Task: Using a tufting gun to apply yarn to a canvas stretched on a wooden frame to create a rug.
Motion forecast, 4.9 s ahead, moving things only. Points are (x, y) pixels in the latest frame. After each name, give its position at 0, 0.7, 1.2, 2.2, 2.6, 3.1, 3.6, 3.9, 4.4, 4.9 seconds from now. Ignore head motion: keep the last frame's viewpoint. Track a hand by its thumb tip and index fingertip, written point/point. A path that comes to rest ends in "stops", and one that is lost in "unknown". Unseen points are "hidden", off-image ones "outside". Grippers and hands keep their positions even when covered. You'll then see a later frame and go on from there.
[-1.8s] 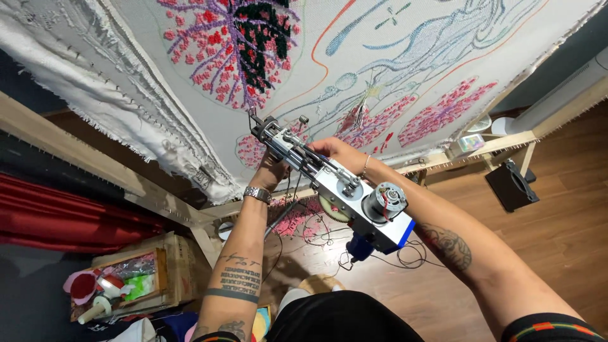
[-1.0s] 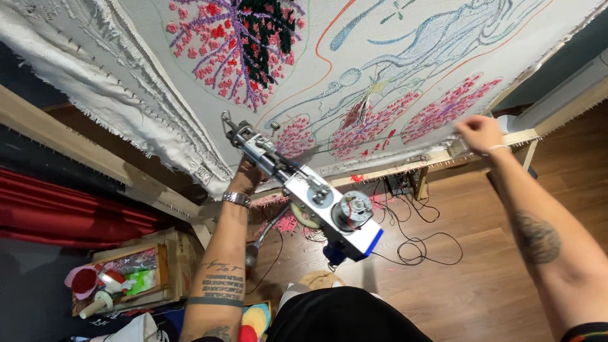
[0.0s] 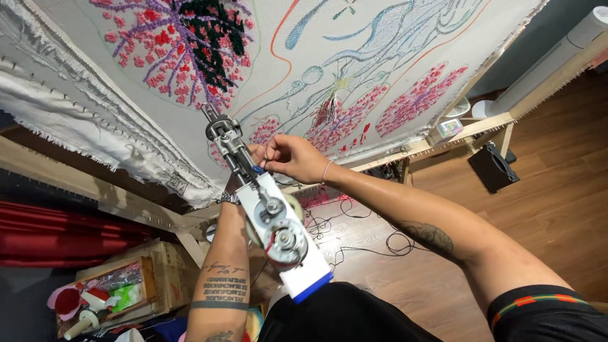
silver tufting gun: (266, 204) (265, 222) (286, 231) (294, 229) (305, 227) (306, 225) (312, 230) (315, 231) (329, 227) (324, 216)
dark green yarn strand: (266, 160) (309, 139) (301, 153) (284, 185) (295, 166) (292, 166) (288, 159) (290, 164) (337, 173) (330, 168)
left hand: (261, 147)/(264, 156) (255, 165)/(253, 169) (254, 163)/(259, 170) (267, 170)/(270, 173) (278, 181)/(276, 171) (278, 180)/(276, 167) (281, 179)/(283, 169) (288, 175)/(293, 169) (295, 151)/(321, 155) (296, 149)/(324, 159)
right hand: (267, 169)/(271, 160) (350, 122)/(350, 119) (328, 169)/(323, 169) (289, 186)/(286, 187) (303, 168)/(301, 173) (294, 167)/(295, 174) (289, 168)/(297, 152) (296, 167)/(293, 160) (327, 151)/(314, 143) (352, 64)/(357, 63)

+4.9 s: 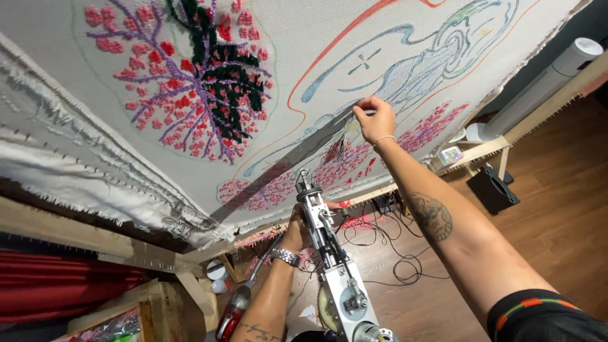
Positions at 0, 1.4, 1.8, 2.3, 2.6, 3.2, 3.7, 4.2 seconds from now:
silver tufting gun: (340, 271) (414, 308) (411, 303) (407, 295) (407, 290) (404, 289) stops
dark green yarn strand: (342, 217) (461, 283) (462, 279) (453, 269) (449, 260) (445, 257) (441, 251) (476, 248)
thin wire yarn threader: (353, 112) (507, 224) (498, 228) (514, 218) (513, 213) (498, 215) (486, 222) (481, 225)
left hand: (305, 199)/(334, 206) (454, 265)/(465, 264) (458, 261)/(466, 261) (450, 246)/(459, 254) (446, 235)/(454, 244) (447, 239)/(448, 238) (441, 235)/(439, 233) (438, 231)/(442, 232)
right hand: (357, 107)/(362, 105) (513, 237)/(511, 222) (514, 242)/(500, 229) (521, 235)/(510, 228) (529, 230)/(522, 221) (519, 233)/(524, 221) (513, 241)/(501, 227) (493, 249)/(485, 230)

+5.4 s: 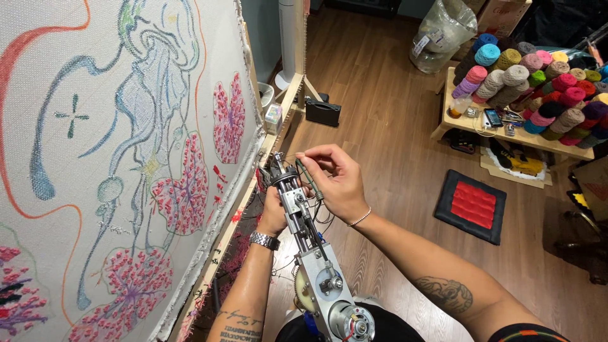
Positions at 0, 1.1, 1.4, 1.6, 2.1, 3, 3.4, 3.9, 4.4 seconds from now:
silver tufting gun: (317, 256) (317, 258) (321, 256) (325, 258) (323, 260) (312, 257) (308, 258) (300, 261) (295, 269)
dark green yarn strand: (306, 176) (309, 185) (319, 180) (315, 173) (307, 171) (306, 182) (288, 186) (287, 182) (265, 195)
left hand: (303, 195)/(306, 188) (308, 197)/(312, 190) (315, 198)/(319, 190) (321, 201)/(323, 192) (315, 199)/(317, 188) (294, 193)/(296, 185) (289, 195)/(284, 189) (276, 200)/(272, 198) (261, 207)/(258, 187)
right hand: (306, 162)/(306, 156) (298, 168)/(294, 157) (304, 165)/(301, 154) (302, 157)/(300, 138) (309, 160)/(299, 159) (322, 179)/(317, 177) (299, 189)/(291, 189) (304, 177)/(302, 175) (279, 195)/(272, 192)

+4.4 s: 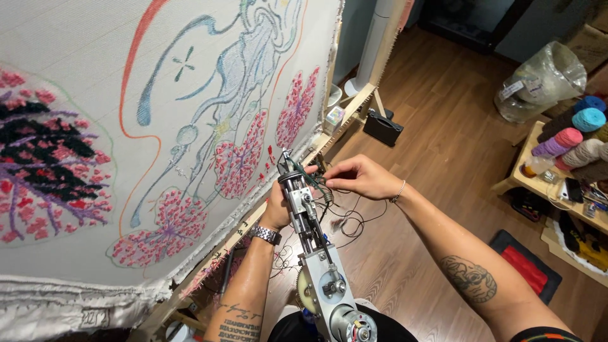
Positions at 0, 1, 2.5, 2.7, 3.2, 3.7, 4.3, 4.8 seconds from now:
silver tufting gun: (321, 256) (265, 272) (247, 277) (245, 278) (243, 283) (259, 272) (250, 280) (246, 279)
dark green yarn strand: (318, 180) (231, 214) (248, 203) (257, 196) (280, 182) (292, 178) (307, 179) (302, 182)
left hand: (310, 190)/(314, 171) (217, 223)/(223, 220) (160, 243)/(170, 215) (154, 244)/(172, 213) (165, 244)/(167, 217) (179, 249)/(185, 242) (183, 245)/(181, 220) (162, 255)/(195, 225)
right hand: (331, 184)/(325, 180) (281, 95)/(283, 91) (273, 188)/(275, 193) (286, 170)/(287, 176) (313, 153)/(314, 159) (330, 150)/(330, 155) (342, 152)/(349, 154) (331, 147)/(337, 148)

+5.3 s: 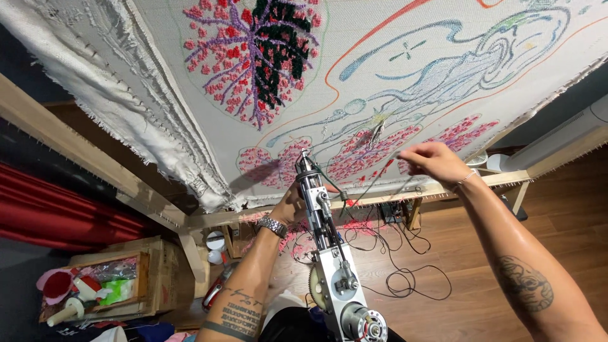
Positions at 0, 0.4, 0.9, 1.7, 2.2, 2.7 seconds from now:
silver tufting gun: (332, 255) (343, 257) (345, 257) (332, 256) (313, 262) (322, 264)
dark green yarn strand: (372, 182) (356, 178) (342, 177) (334, 190) (399, 197) (372, 199)
left hand: (320, 198)/(333, 192) (332, 206)/(336, 193) (337, 209)/(344, 189) (314, 199)/(325, 193) (291, 194)/(303, 200) (309, 200)/(320, 190)
right hand: (404, 155)/(399, 160) (359, 160)/(352, 154) (342, 178)/(339, 176) (345, 194)/(339, 190) (484, 192)/(479, 197) (407, 181)/(400, 176)

